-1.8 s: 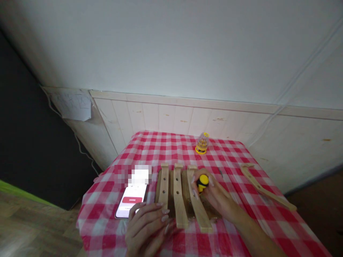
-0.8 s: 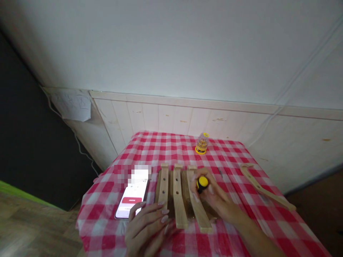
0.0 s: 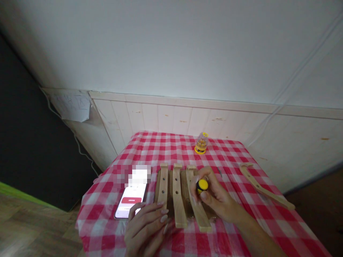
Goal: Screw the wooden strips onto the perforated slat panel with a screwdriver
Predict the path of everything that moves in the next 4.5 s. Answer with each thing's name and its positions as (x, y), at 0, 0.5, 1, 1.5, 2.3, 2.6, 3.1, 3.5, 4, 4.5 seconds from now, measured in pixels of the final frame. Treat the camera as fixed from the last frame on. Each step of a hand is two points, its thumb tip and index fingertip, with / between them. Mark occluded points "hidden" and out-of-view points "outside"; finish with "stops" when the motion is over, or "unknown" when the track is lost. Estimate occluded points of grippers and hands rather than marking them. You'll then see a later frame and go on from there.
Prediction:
yellow and black screwdriver: (202, 187) (201, 186) (203, 185) (201, 185) (204, 183) (202, 185) (202, 186) (199, 189) (200, 184) (203, 180)
right hand: (202, 192)/(197, 184) (208, 185)/(193, 188) (205, 187)/(197, 183) (207, 179)/(191, 181) (209, 175)/(193, 185) (208, 183)/(194, 183) (210, 177)/(191, 189) (204, 192)/(196, 186) (205, 180)/(193, 181) (211, 170)/(190, 176)

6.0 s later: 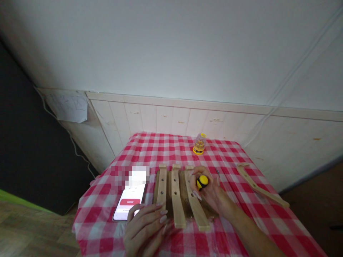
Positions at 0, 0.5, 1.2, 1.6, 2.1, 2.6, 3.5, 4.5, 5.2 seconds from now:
left hand: (164, 220)/(165, 221) (164, 220)/(165, 221) (163, 220)/(165, 221) (162, 219)/(165, 220) (162, 219)/(165, 221) (160, 217)/(165, 220) (160, 216)/(164, 219) (203, 216)/(191, 207) (209, 225)/(194, 212)
right hand: (211, 175)/(192, 180) (204, 183)/(192, 180) (205, 180)/(189, 185) (206, 184)/(191, 185) (204, 182)/(192, 181) (205, 187)/(192, 188) (206, 174)/(196, 182) (209, 166)/(197, 178) (205, 176)/(193, 184)

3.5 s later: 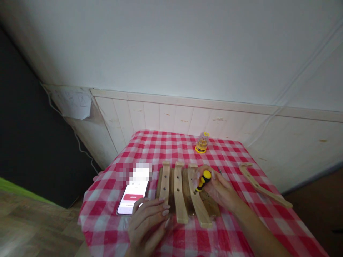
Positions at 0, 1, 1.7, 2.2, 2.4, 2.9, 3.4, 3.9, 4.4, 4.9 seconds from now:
left hand: (163, 212)/(166, 215) (205, 214)/(193, 204) (211, 222)/(196, 210) (205, 223)/(193, 213) (208, 225)/(193, 209) (213, 226)/(190, 206) (213, 226)/(191, 206) (211, 230)/(193, 213) (180, 215)/(172, 204) (184, 219)/(176, 211)
right hand: (209, 173)/(199, 180) (212, 165)/(200, 177) (208, 175)/(196, 182) (207, 181)/(192, 181) (207, 182)/(192, 180) (211, 166)/(193, 173) (208, 177)/(195, 182) (208, 179)/(191, 180) (205, 180)/(198, 176) (207, 185)/(192, 178)

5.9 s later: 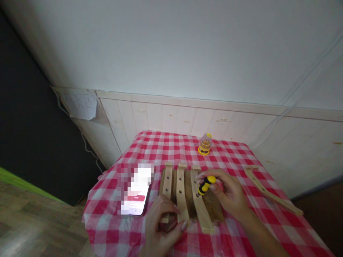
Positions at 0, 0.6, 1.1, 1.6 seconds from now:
right hand: (208, 183)/(199, 175) (208, 180)/(194, 170) (204, 181)/(194, 172) (202, 181)/(197, 173)

